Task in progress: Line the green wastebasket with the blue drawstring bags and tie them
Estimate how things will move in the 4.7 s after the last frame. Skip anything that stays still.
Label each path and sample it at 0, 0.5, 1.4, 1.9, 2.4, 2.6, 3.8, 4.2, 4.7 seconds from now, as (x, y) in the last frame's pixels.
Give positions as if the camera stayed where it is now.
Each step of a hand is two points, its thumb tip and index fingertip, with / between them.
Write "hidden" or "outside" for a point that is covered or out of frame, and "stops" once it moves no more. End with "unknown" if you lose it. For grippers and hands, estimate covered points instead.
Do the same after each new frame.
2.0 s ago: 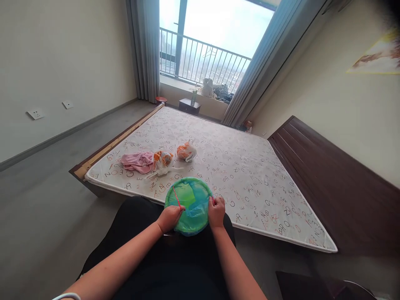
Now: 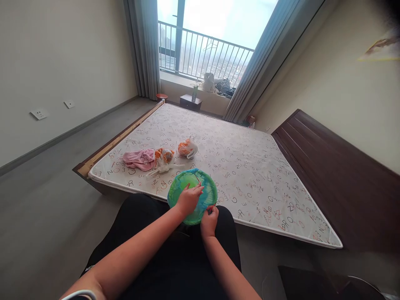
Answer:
blue drawstring bag: (196, 197) (197, 202) (192, 201) (197, 197) (194, 196) (194, 196) (207, 181) (205, 183) (203, 185)
left hand: (201, 193)/(205, 188) (191, 182)/(195, 178) (173, 175)/(173, 180) (207, 220)/(211, 212) (175, 191)/(177, 190) (189, 193)/(188, 189) unknown
right hand: (207, 210)/(207, 210) (212, 210)/(211, 210) (210, 208)/(208, 209) (211, 209)/(211, 209) (211, 207)/(210, 206) (208, 206)/(207, 204) (241, 179)/(242, 177) (242, 182)/(243, 180) (238, 181)/(238, 182)

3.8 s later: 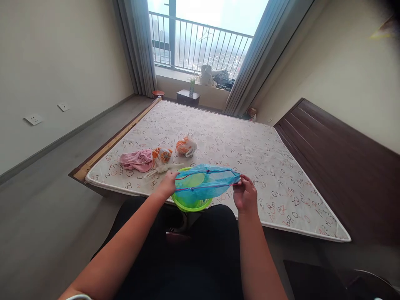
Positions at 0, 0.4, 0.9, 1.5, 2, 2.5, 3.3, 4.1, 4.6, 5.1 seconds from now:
green plastic wastebasket: (192, 192) (192, 192) (192, 192) (192, 192) (192, 192) (193, 190) (192, 189) (192, 198) (192, 202) (193, 202)
blue drawstring bag: (205, 182) (204, 184) (200, 188) (193, 196) (192, 192) (190, 188) (192, 189) (192, 198) (194, 202) (195, 200)
right hand: (241, 179)/(243, 177) (243, 182)/(243, 179) (238, 181)/(239, 182) (216, 201)/(217, 194) (208, 199)/(208, 197) (201, 194)/(203, 186) (207, 185)/(210, 175) (209, 185)/(209, 185) (218, 199)/(216, 198) (187, 211)/(188, 209)

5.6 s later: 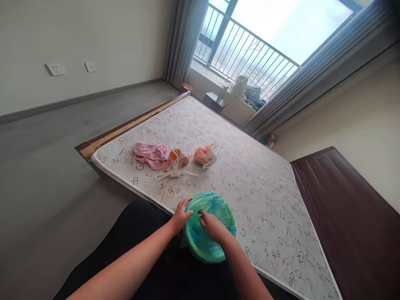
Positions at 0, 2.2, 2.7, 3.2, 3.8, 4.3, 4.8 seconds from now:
green plastic wastebasket: (210, 227) (219, 210) (236, 224) (241, 236) (258, 271) (233, 262) outside
blue drawstring bag: (211, 225) (219, 213) (218, 212) (212, 210) (201, 217) (193, 224) (198, 228)
left hand: (192, 211)/(194, 198) (198, 201)/(199, 194) (200, 207)/(197, 205) unknown

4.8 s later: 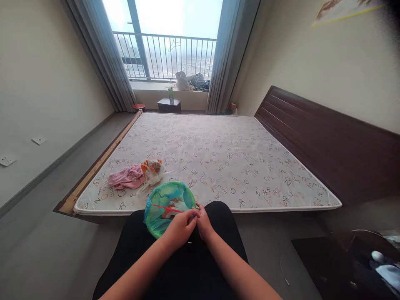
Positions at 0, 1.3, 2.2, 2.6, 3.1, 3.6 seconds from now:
green plastic wastebasket: (171, 209) (171, 209) (189, 196) (192, 194) stops
blue drawstring bag: (170, 208) (171, 208) (193, 193) (190, 186) (197, 188) (194, 190)
left hand: (196, 218)/(201, 218) (185, 231)/(187, 225) (192, 217)/(198, 217) unknown
right hand: (193, 208)/(192, 205) (191, 211)/(193, 207) (189, 207)/(187, 209) (193, 206)/(191, 210) (226, 183)/(225, 182) (224, 178)/(218, 179)

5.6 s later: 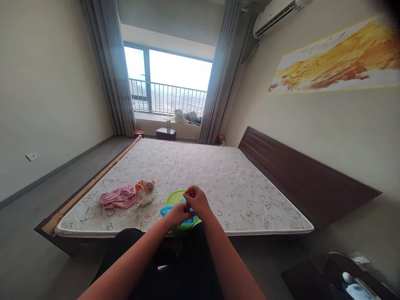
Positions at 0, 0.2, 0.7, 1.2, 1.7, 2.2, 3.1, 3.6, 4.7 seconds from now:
blue drawstring bag: (177, 213) (179, 216) (181, 219) (184, 222) (181, 218) (183, 219) (178, 220) (185, 213) (176, 212)
left hand: (196, 215)/(189, 217) (194, 211)/(193, 214) (190, 208)/(186, 214) (190, 208)/(187, 215) (180, 197)/(180, 199) (186, 203)/(184, 210) (185, 209)/(180, 214) (182, 206)/(184, 208) (164, 218)/(161, 211)
right hand: (185, 195)/(187, 196) (188, 193)/(192, 192) (192, 205)/(184, 193) (192, 208)/(185, 197) (189, 202)/(186, 207) (190, 203)/(189, 206) (188, 206)/(183, 199) (184, 198)/(182, 200) (185, 218)/(180, 211)

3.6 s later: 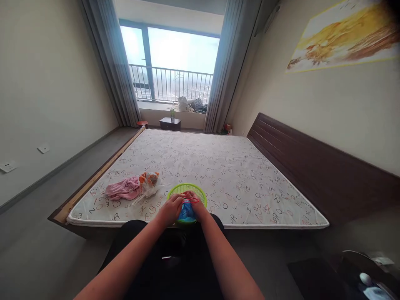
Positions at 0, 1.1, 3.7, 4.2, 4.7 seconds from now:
green plastic wastebasket: (188, 203) (188, 203) (188, 203) (188, 208) (190, 212)
blue drawstring bag: (186, 211) (179, 206) (150, 196) stops
pink cloth: (124, 188) (124, 188) (174, 180) (175, 203) (174, 211)
left hand: (183, 203)/(186, 204) (167, 213)/(164, 205) (169, 180)/(169, 183) (168, 218)/(168, 218) (170, 217)/(169, 218)
right hand: (186, 194)/(184, 195) (188, 213)/(183, 205) (214, 238)/(213, 230) (203, 226)/(200, 220) (170, 222)/(169, 217)

